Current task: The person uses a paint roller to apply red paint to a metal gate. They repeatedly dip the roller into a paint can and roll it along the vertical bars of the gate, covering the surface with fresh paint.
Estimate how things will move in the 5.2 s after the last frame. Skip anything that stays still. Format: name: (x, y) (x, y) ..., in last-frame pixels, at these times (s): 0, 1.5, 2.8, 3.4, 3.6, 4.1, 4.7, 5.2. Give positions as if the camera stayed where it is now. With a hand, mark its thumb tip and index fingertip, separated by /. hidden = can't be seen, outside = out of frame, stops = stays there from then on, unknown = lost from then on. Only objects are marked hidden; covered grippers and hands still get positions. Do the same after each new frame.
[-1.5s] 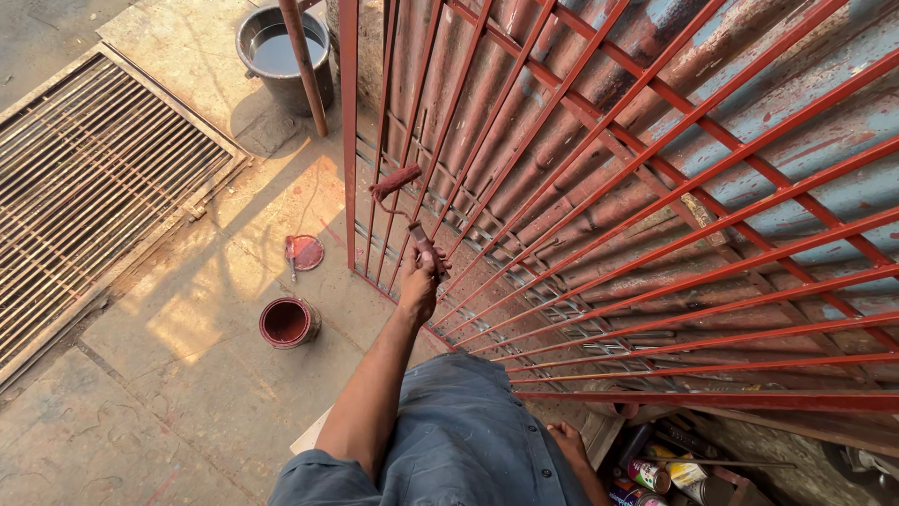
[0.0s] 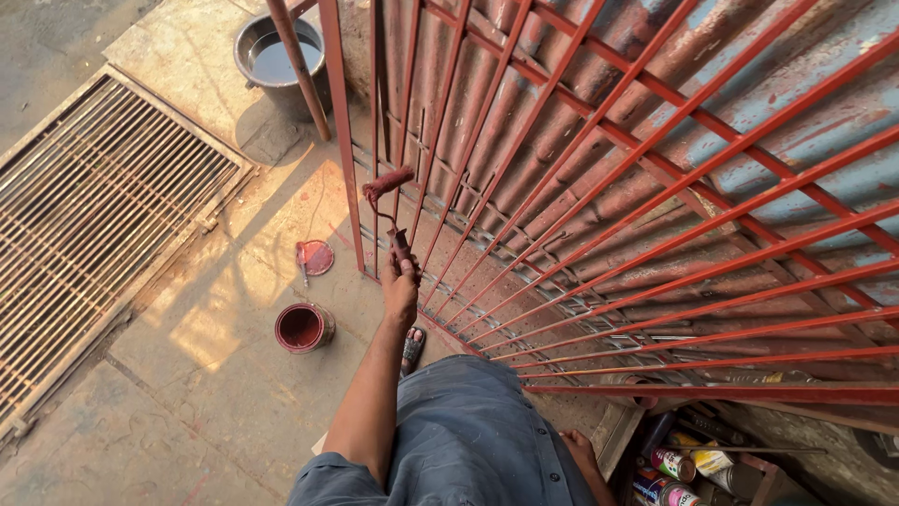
small paint roller with red sleeve: (388, 214) (368, 214) (460, 102) (424, 232) (414, 236) (441, 234) (452, 177) (452, 242)
left hand: (409, 247)/(409, 235) (392, 235)/(391, 224) (474, 169)/(467, 153) (453, 258)/(446, 243) (452, 257)/(445, 245) (464, 262)/(459, 247) (467, 226)/(454, 204) (478, 275)/(472, 262)
right hand: (545, 411)/(542, 417) (545, 428)/(542, 434) (543, 420)/(540, 424) (555, 430)/(552, 432) (560, 424)/(556, 428) (557, 437)/(553, 439) (560, 433)/(554, 437) (571, 435)/(565, 439)

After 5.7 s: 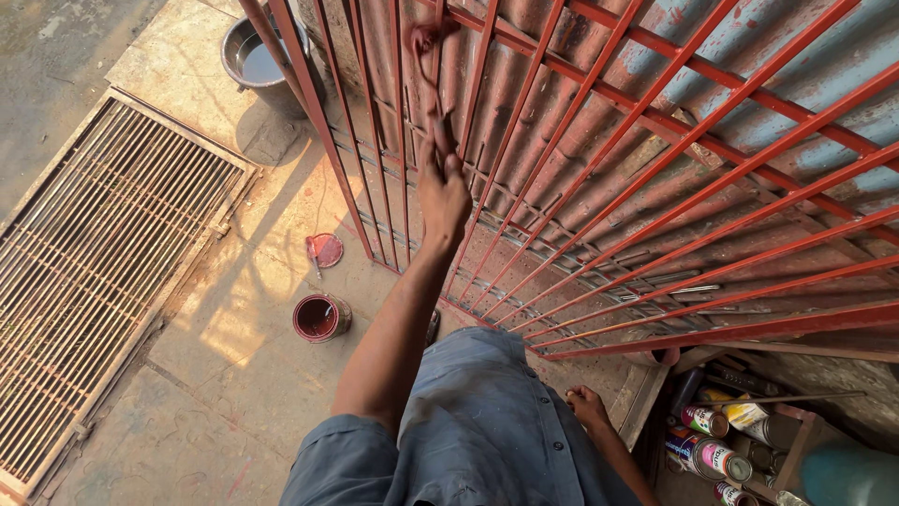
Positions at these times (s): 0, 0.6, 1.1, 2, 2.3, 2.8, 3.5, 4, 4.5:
small paint roller with red sleeve: (434, 87) (420, 211) (431, 221) (433, 206) (447, 217) (460, 96) (431, 221) (458, 219) (472, 132)
left hand: (451, 156)/(434, 129) (451, 236)/(446, 227) (459, 242)/(456, 232) (449, 239)/(441, 214) (459, 250)/(458, 235) (470, 176)/(460, 146) (460, 247)/(460, 234) (469, 250)/(457, 231) (477, 186)/(469, 161)
right hand: (555, 376)/(551, 378) (557, 383)/(554, 384) (559, 387)/(555, 388) (550, 397)/(546, 401) (568, 400)/(563, 404) (563, 381)/(557, 384) (572, 377)/(567, 382) stops

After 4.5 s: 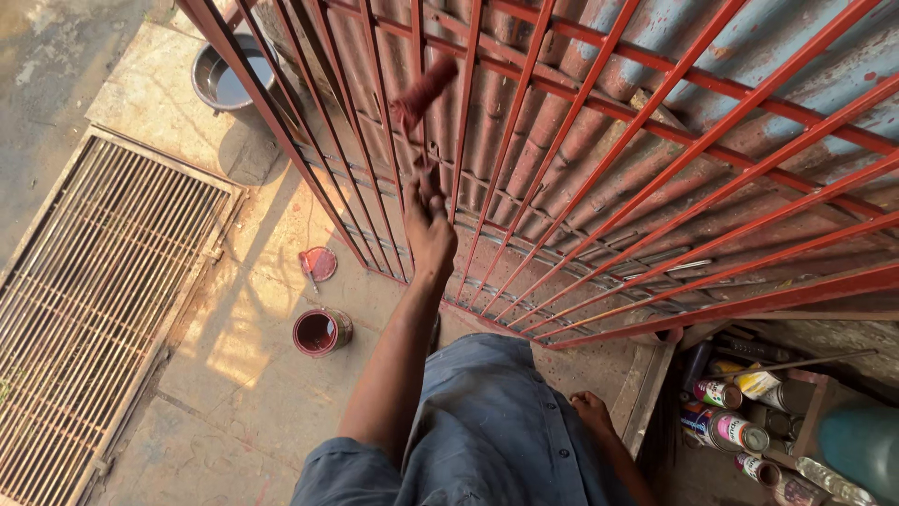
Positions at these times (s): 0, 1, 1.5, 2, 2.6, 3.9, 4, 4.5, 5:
small paint roller with red sleeve: (420, 138) (449, 176) (438, 214) (437, 252) (458, 189) (484, 180) (488, 145) (460, 251) (473, 265)
left hand: (433, 193)/(422, 168) (468, 231)/(451, 197) (455, 256)/(452, 225) (463, 272)/(467, 260) (458, 238)/(459, 215) (476, 252)/(485, 212) (477, 225)/(488, 199) (467, 288)/(471, 268) (480, 290)/(487, 275)
right hand: (559, 379)/(555, 379) (565, 380)/(560, 384) (562, 379)/(558, 380) (565, 379)/(562, 378) (577, 399)/(573, 400) (567, 396)/(562, 397) (568, 395)/(564, 396) (564, 395)/(559, 393) (575, 400)/(570, 400)

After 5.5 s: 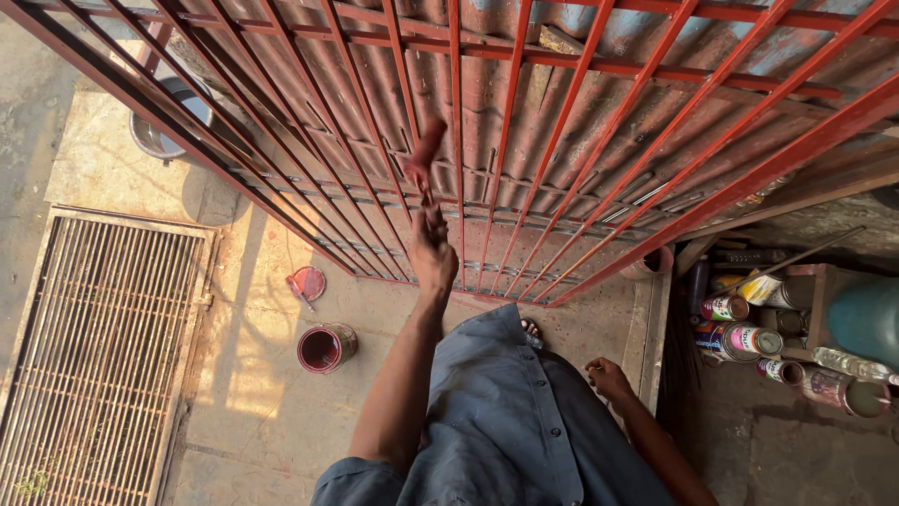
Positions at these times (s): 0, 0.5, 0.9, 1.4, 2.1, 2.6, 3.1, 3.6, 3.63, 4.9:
small paint roller with red sleeve: (426, 179) (429, 196) (453, 231) (448, 117) (451, 233) (473, 225) (468, 124) (469, 228) (468, 227) (491, 183)
left hand: (437, 225)/(439, 205) (446, 238)/(442, 214) (474, 262)/(473, 253) (471, 183)/(469, 173) (473, 266)/(474, 260) (491, 258)/(488, 253) (495, 180)/(492, 174) (491, 257)/(488, 254) (491, 257)/(488, 254) (510, 220)/(508, 201)
right hand: (576, 356)/(571, 358) (560, 352)/(556, 351) (569, 349)/(563, 350) (562, 343)/(557, 346) (577, 341)/(571, 344) (584, 350)/(578, 352) (587, 341)/(583, 344) (586, 335)/(581, 338) (587, 335)/(582, 338) (582, 346)/(577, 348)

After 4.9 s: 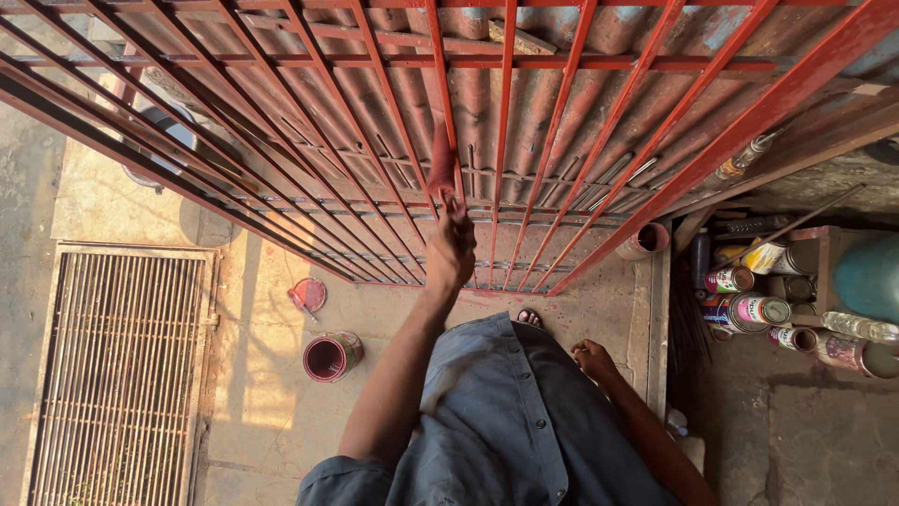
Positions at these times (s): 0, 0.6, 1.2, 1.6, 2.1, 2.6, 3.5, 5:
small paint roller with red sleeve: (444, 186) (436, 241) (444, 239) (455, 253) (458, 226) (354, 157) (456, 208) (490, 203)
left hand: (466, 221)/(464, 202) (456, 260)/(458, 255) (455, 262)/(454, 246) (457, 275)/(462, 259) (448, 257)/(445, 220) (412, 194)/(411, 178) (443, 248)/(448, 218) (490, 229)/(494, 198)
right hand: (560, 337)/(557, 339) (577, 343)/(573, 346) (576, 343)/(570, 344) (570, 340)/(565, 342) (578, 333)/(573, 337) (574, 342)/(569, 342) (576, 340)/(571, 342) (596, 323)/(592, 326)

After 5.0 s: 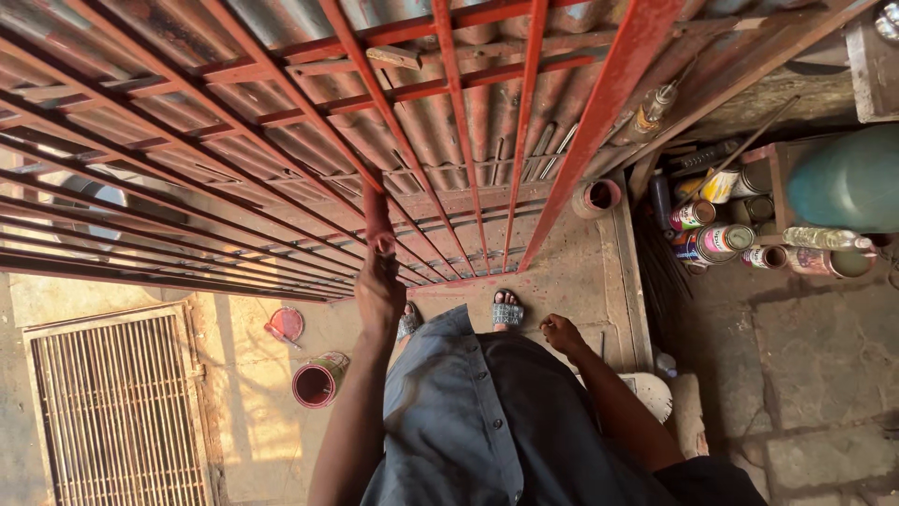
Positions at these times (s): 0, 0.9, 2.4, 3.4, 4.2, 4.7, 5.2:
small paint roller with red sleeve: (379, 232) (368, 185) (431, 242) (434, 245) (372, 193) (397, 175) (439, 258)
left hand: (387, 258)/(382, 226) (404, 222)/(408, 209) (453, 257)/(441, 238) (460, 274)/(454, 267) (422, 257)/(415, 227) (421, 241)/(412, 224) (447, 295)/(444, 267)
right hand: (529, 316)/(527, 318) (580, 306)/(576, 310) (580, 309)/(576, 312) (579, 325)/(574, 329) (585, 343)/(581, 347) (566, 340)/(562, 343) (563, 339)/(559, 342)

